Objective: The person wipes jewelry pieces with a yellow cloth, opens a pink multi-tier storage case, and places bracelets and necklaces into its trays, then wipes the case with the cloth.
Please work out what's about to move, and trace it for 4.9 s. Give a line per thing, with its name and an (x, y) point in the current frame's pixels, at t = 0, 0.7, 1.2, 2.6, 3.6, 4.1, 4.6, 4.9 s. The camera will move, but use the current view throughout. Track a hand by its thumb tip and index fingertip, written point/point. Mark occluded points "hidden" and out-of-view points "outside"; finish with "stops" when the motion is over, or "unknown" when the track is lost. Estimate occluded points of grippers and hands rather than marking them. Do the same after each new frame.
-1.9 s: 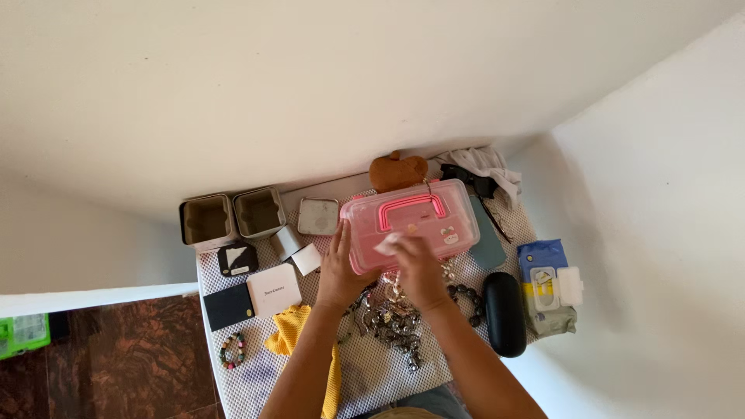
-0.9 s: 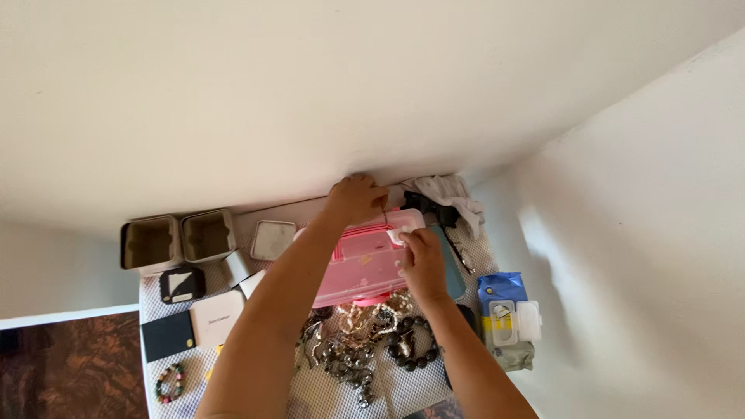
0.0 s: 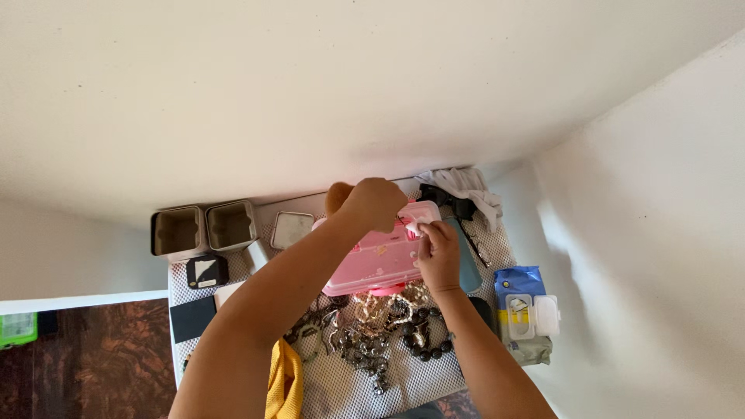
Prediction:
crumpled white wet wipe: (416, 227) (409, 219) (403, 229) (356, 232) (353, 237) (413, 218) stops
brown plush keychain: (343, 198) (339, 266) (350, 275) (357, 284) stops
left hand: (384, 224)/(390, 212) (390, 271)/(388, 251) (396, 262)/(389, 254) (400, 268)/(389, 258) (402, 261)/(390, 244) (397, 260)/(387, 250) stops
right hand: (425, 234)/(421, 227) (420, 228)/(418, 221) (419, 238)/(415, 238) (375, 231)/(356, 235) (366, 232)/(357, 240) (427, 217)/(413, 226) (427, 221)/(420, 226) (429, 227)/(422, 231)

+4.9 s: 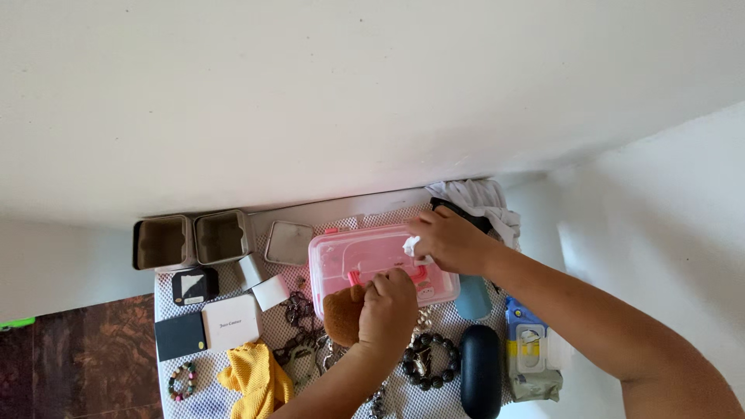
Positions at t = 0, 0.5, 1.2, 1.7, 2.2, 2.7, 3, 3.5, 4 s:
crumpled white wet wipe: (412, 246) (421, 251) (418, 249) (416, 248) (410, 242) (389, 243) (339, 254) (325, 249) (435, 244)
brown plush keychain: (346, 314) (345, 313) (335, 276) (336, 284) (338, 299) (341, 309) stops
left hand: (395, 290)/(387, 281) (397, 291)/(386, 280) (390, 262)/(387, 254) (390, 265)/(386, 261) (390, 279)/(385, 268) (392, 289)/(385, 277) stops
right hand: (433, 258)/(424, 262) (444, 263)/(424, 261) (447, 279)/(422, 259) (438, 274)/(423, 262) (423, 261)/(421, 256) (403, 249)/(396, 246) (352, 256)/(343, 254) (328, 253)/(322, 250) (440, 261)/(439, 249)

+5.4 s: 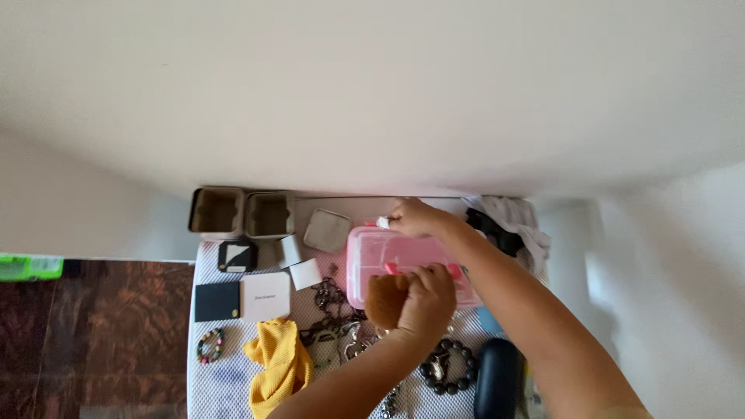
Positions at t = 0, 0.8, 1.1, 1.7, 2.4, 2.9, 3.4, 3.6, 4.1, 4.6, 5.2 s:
crumpled white wet wipe: (383, 222) (348, 257) (415, 222) (479, 251) (478, 261) (477, 261) (474, 266) (451, 282) (405, 293) (478, 233) (481, 254)
brown plush keychain: (387, 299) (395, 295) (390, 290) (364, 225) (380, 184) (382, 189) (389, 192) (401, 210) stops
left hand: (437, 289)/(426, 270) (452, 295)/(452, 271) (438, 284)/(429, 268) (421, 235)/(422, 231) (439, 230)/(423, 216) (447, 215)/(428, 214) (445, 218)/(436, 213) (391, 248)/(396, 240) (351, 301)/(357, 282) (446, 308)/(454, 283) (483, 299)/(472, 270)
right hand: (387, 226)/(392, 225) (352, 258)/(358, 258) (422, 227)/(419, 217) (478, 259)/(480, 254) (477, 265)/(476, 262) (477, 266)/(477, 262) (476, 271)/(480, 267) (449, 288)/(452, 282) (396, 303)/(394, 301) (480, 239)/(484, 231) (480, 259)/(487, 252)

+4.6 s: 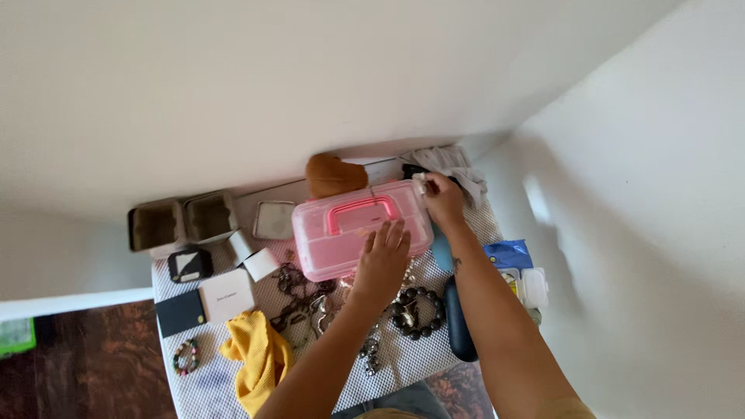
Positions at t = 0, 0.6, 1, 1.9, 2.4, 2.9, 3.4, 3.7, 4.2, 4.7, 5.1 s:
pink multi-tier storage case with clear lid: (362, 229) (361, 225) (362, 222) (366, 229) (365, 233) (368, 232) (364, 235) (367, 231) (368, 230) (363, 235) (354, 244)
crumpled white wet wipe: (420, 182) (426, 199) (425, 218) (431, 255) (392, 270) (353, 282) (370, 279) (352, 280) (316, 292) (311, 296) (313, 306)
left hand: (401, 257)/(402, 231) (432, 237)/(415, 215) (435, 233)/(423, 198) (346, 263)/(364, 241) (324, 274)/(345, 252) (327, 272)/(348, 253) (322, 272)/(346, 254) (322, 265)/(346, 252) (319, 267)/(346, 251) (318, 270)/(346, 251) (292, 315)/(293, 299)
right hand: (424, 186)/(425, 178) (426, 204)/(431, 196) (427, 226)/(423, 224) (431, 253)/(435, 248) (398, 271)/(400, 265) (356, 288)/(356, 279) (378, 279)/(377, 273) (359, 285)/(358, 276) (323, 296)/(320, 284) (324, 300)/(314, 286) (317, 311)/(321, 308)

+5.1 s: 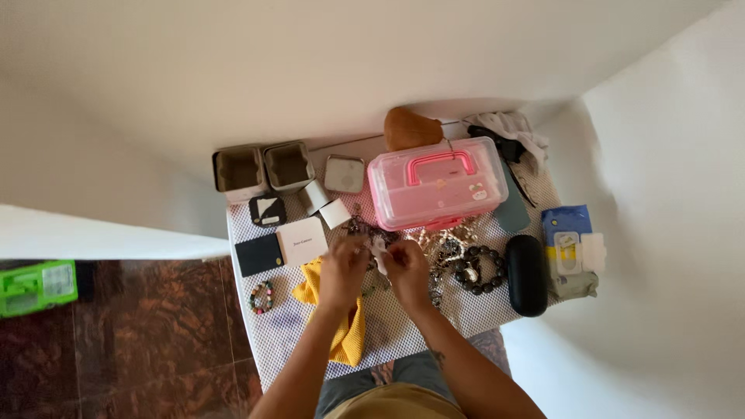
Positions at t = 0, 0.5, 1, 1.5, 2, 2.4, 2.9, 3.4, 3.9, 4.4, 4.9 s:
crumpled white wet wipe: (380, 250) (376, 243) (369, 231) (359, 190) (363, 189) (382, 241) (393, 268) (441, 250) (460, 240) (466, 238) (474, 233)
left hand: (367, 251)/(367, 237) (375, 242)/(369, 235) (367, 231)/(362, 225) (359, 194)/(354, 187) (363, 195)/(364, 193) (379, 238)/(377, 246) (389, 273)/(387, 268) (420, 229)/(421, 210) (440, 234)/(451, 182) (442, 229)/(456, 174) (446, 226)/(453, 168)
right hand: (383, 255)/(388, 252) (399, 230)/(398, 227) (380, 196)/(373, 186) (378, 195)/(371, 185) (382, 194)/(373, 185) (392, 196)/(386, 187) (397, 273)/(394, 267) (448, 250)/(444, 243) (458, 231)/(462, 229) (461, 231)/(467, 228) (486, 218)/(483, 217)

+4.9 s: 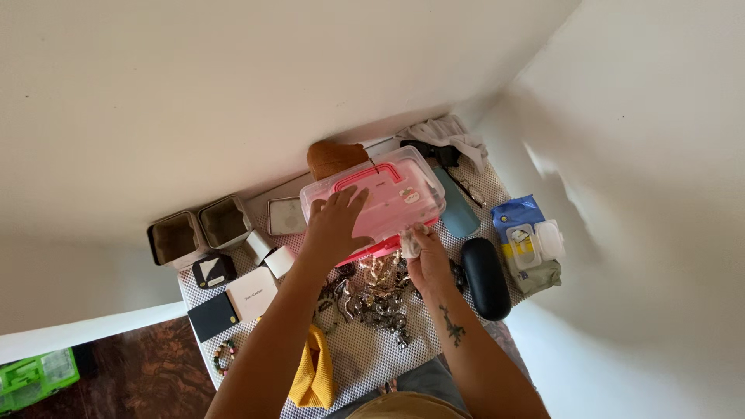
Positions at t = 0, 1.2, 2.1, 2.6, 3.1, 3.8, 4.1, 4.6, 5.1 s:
pink multi-tier storage case with clear lid: (374, 205) (371, 217) (374, 216) (378, 215) (379, 225) stops
crumpled white wet wipe: (410, 242) (421, 196) (403, 240) (397, 257) (402, 280) (402, 259) (401, 250) (408, 175) (347, 204)
left hand: (371, 246)/(364, 190) (348, 247)/(336, 209) (347, 242)/(326, 205) (341, 236)/(322, 194) (337, 227)/(314, 184) (324, 178)/(298, 149) (310, 186)/(293, 156) (334, 243)/(309, 226) (317, 240)/(305, 218)
right hand: (417, 225)/(417, 224) (427, 199)/(428, 184) (415, 243)/(415, 235) (396, 264)/(394, 255) (401, 281)/(399, 275) (404, 280)/(394, 261) (409, 253)/(397, 239) (414, 176)/(413, 172) (344, 198)/(343, 195)

